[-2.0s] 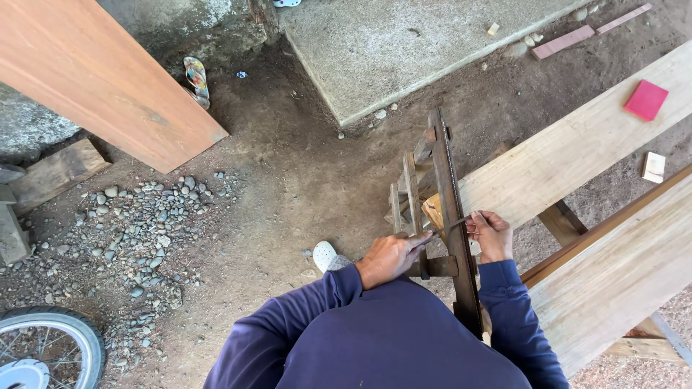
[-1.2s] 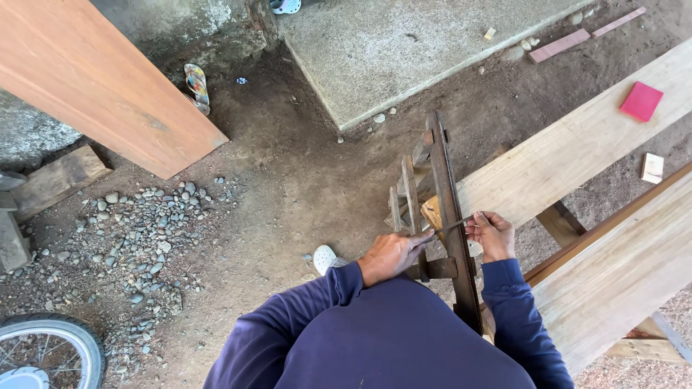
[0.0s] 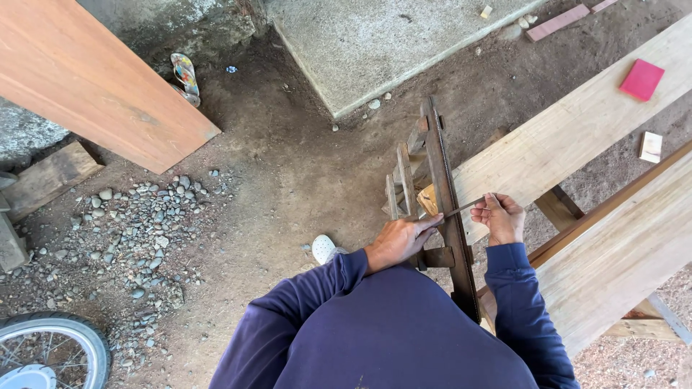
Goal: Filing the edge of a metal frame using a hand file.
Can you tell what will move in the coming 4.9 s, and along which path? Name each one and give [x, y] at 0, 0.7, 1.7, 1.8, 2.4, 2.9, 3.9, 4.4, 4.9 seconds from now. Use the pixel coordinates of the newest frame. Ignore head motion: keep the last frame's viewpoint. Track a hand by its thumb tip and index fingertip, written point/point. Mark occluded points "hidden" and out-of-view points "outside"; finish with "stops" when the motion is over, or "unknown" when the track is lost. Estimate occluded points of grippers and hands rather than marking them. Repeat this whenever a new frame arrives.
slim metal hand file with handle: [454, 212] [454, 216] [431, 213] [432, 214] [434, 215] [434, 214] [436, 217] [437, 218] [450, 215]
left hand: [434, 232]/[442, 216] [425, 238]/[436, 220] [406, 231]/[416, 217] [406, 231]/[415, 218] [408, 233]/[417, 219] [411, 232]/[420, 217] [412, 234]/[421, 219] [412, 235]/[420, 221] [424, 233]/[434, 216]
right hand: [488, 195]/[486, 195] [491, 200]/[489, 201] [465, 200]/[464, 198] [466, 200]/[464, 199] [466, 202]/[464, 202] [466, 201]/[464, 201] [469, 205]/[467, 204] [467, 208]/[467, 206] [478, 203]/[476, 203]

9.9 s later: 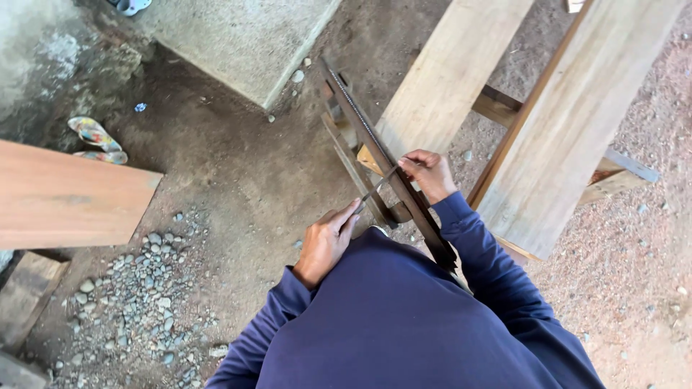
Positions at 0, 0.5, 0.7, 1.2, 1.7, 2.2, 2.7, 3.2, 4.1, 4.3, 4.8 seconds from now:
slim metal hand file with handle: [375, 188] [389, 171] [384, 175] [372, 186] [372, 183] [369, 188] [370, 189] [373, 184] [380, 183] stops
left hand: [357, 219]/[358, 201] [374, 197]/[376, 178] [364, 206]/[366, 188] [353, 219]/[355, 200] [353, 218]/[356, 197] [353, 217]/[355, 197] [353, 219]/[355, 199] [354, 217]/[357, 196] [361, 214]/[363, 193] [361, 218]/[363, 199] [364, 217]/[368, 196]
right hand: [401, 162]/[400, 162] [415, 144]/[413, 145] [409, 150]/[406, 151] [389, 162]/[390, 164] [387, 160]/[387, 161] [389, 162]/[390, 165] [391, 164]/[391, 167] [390, 160]/[391, 162] [405, 159]/[405, 161] [404, 167]/[404, 167] [407, 165]/[407, 166]

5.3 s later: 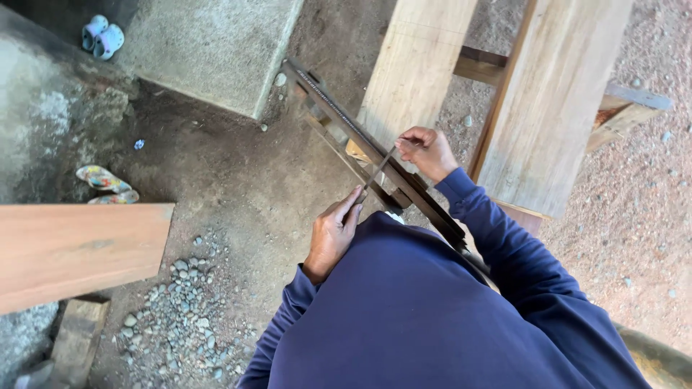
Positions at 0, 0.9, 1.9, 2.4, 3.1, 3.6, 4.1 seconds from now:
slim metal hand file with handle: [377, 171] [398, 175] [379, 178] [378, 178] [388, 156] [385, 161] [383, 169]
left hand: [361, 206]/[359, 185] [375, 219]/[377, 187] [356, 211]/[359, 188] [357, 213]/[355, 197] [373, 194]/[370, 177] [370, 197]/[366, 178] [367, 207]/[365, 187]
right hand: [398, 142]/[398, 143] [426, 141]/[424, 140] [409, 147]/[409, 148] [402, 145]/[400, 146] [409, 121]/[407, 123] [407, 126]/[404, 127] [405, 136]/[403, 136]

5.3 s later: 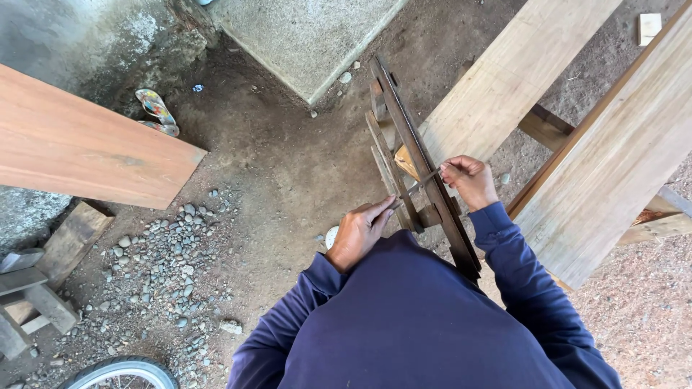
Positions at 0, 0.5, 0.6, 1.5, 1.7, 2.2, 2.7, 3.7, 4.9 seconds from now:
slim metal hand file with handle: [416, 187] [413, 188] [413, 187] [412, 192] [423, 183] [422, 182] [427, 176] [416, 189] [420, 186]
left hand: [391, 213]/[394, 196] [387, 213]/[390, 196] [387, 212]/[390, 196] [392, 215]/[394, 199] [402, 207]/[405, 191] [401, 207]/[404, 190] [406, 199]/[408, 183] [394, 211]/[398, 195] [397, 211]/[399, 195]
right hand: [444, 166]/[442, 167] [442, 169]/[441, 169] [441, 170]/[440, 170] [441, 171]/[440, 170] [450, 163]/[447, 161] [449, 161]/[447, 160] [457, 156]/[455, 156] [442, 171]/[440, 170] [446, 170]/[445, 169]

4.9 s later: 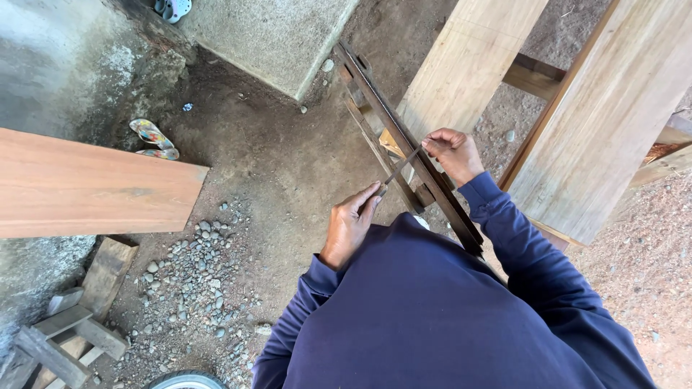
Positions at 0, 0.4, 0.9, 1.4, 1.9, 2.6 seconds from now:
slim metal hand file with handle: [399, 168] [399, 172] [415, 157] [402, 169] [420, 144] [395, 170]
left hand: [378, 199]/[377, 182] [378, 203]/[377, 186] [394, 189]/[394, 171] [382, 200]/[380, 183] [399, 176]/[399, 158] [375, 200]/[373, 183]
right hand: [425, 144]/[424, 143] [424, 149]/[423, 149] [438, 133]/[438, 135] [425, 146]/[425, 145] [445, 119]/[444, 120] [423, 139]/[423, 140]

